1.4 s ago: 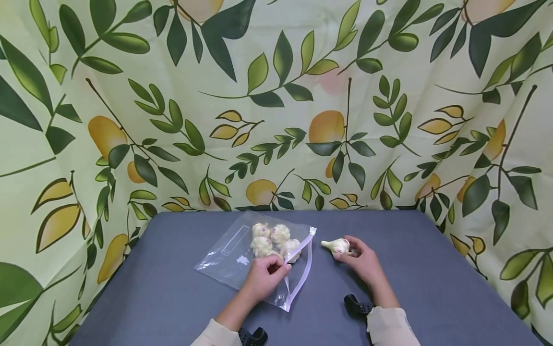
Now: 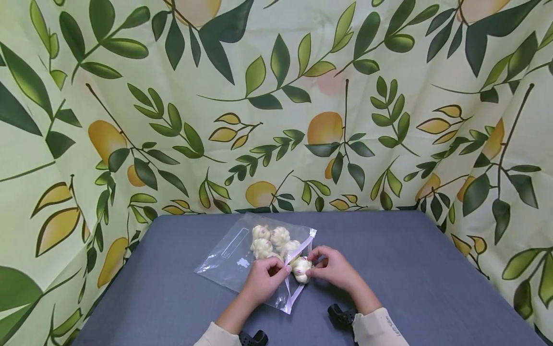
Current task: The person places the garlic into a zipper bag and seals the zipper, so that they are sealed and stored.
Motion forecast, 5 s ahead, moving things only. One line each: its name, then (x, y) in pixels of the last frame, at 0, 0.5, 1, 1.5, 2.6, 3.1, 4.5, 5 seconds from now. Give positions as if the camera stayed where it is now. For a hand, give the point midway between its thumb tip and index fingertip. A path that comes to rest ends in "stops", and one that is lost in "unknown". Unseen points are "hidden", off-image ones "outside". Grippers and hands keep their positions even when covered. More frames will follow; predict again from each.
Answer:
clear zipper bag: (257, 261) (256, 261) (257, 261) (258, 263) (267, 266) (266, 266) (263, 272) (262, 273)
white garlic bulb: (301, 268) (298, 266) (286, 257) (288, 256) (294, 265) (296, 264) (286, 260) (286, 260)
left hand: (291, 275) (292, 276) (294, 278) (296, 282) (302, 305) (308, 308) (311, 296) (315, 298)
right hand: (311, 270) (306, 270) (299, 273) (319, 252) (318, 264) (319, 265) (317, 250) (317, 244)

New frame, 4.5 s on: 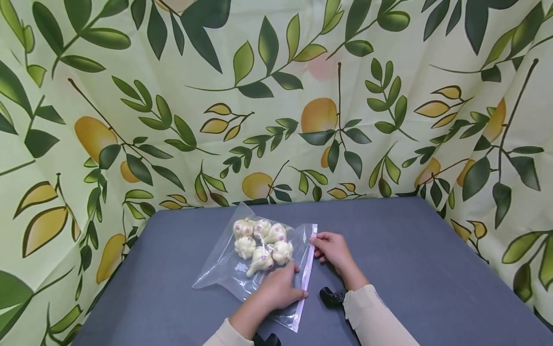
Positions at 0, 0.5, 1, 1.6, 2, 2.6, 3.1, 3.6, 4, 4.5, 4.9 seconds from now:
left hand: (307, 287) (311, 289) (314, 289) (309, 224) (313, 224) (313, 225) (309, 219) stops
right hand: (314, 241) (314, 235) (314, 231) (314, 230) (314, 230) (313, 233) (312, 242) (310, 243) (312, 252) (312, 267) (311, 275)

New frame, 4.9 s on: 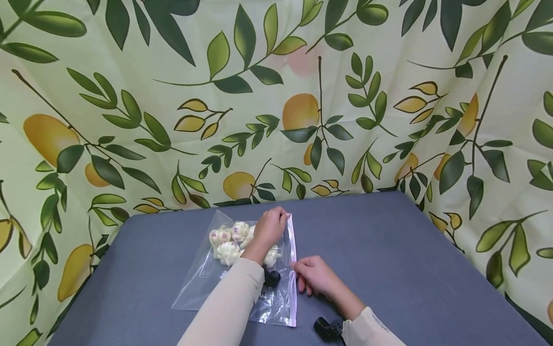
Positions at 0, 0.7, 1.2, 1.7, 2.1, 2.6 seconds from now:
right hand: (296, 276) (297, 286) (297, 297) (299, 319) (300, 327) (298, 318)

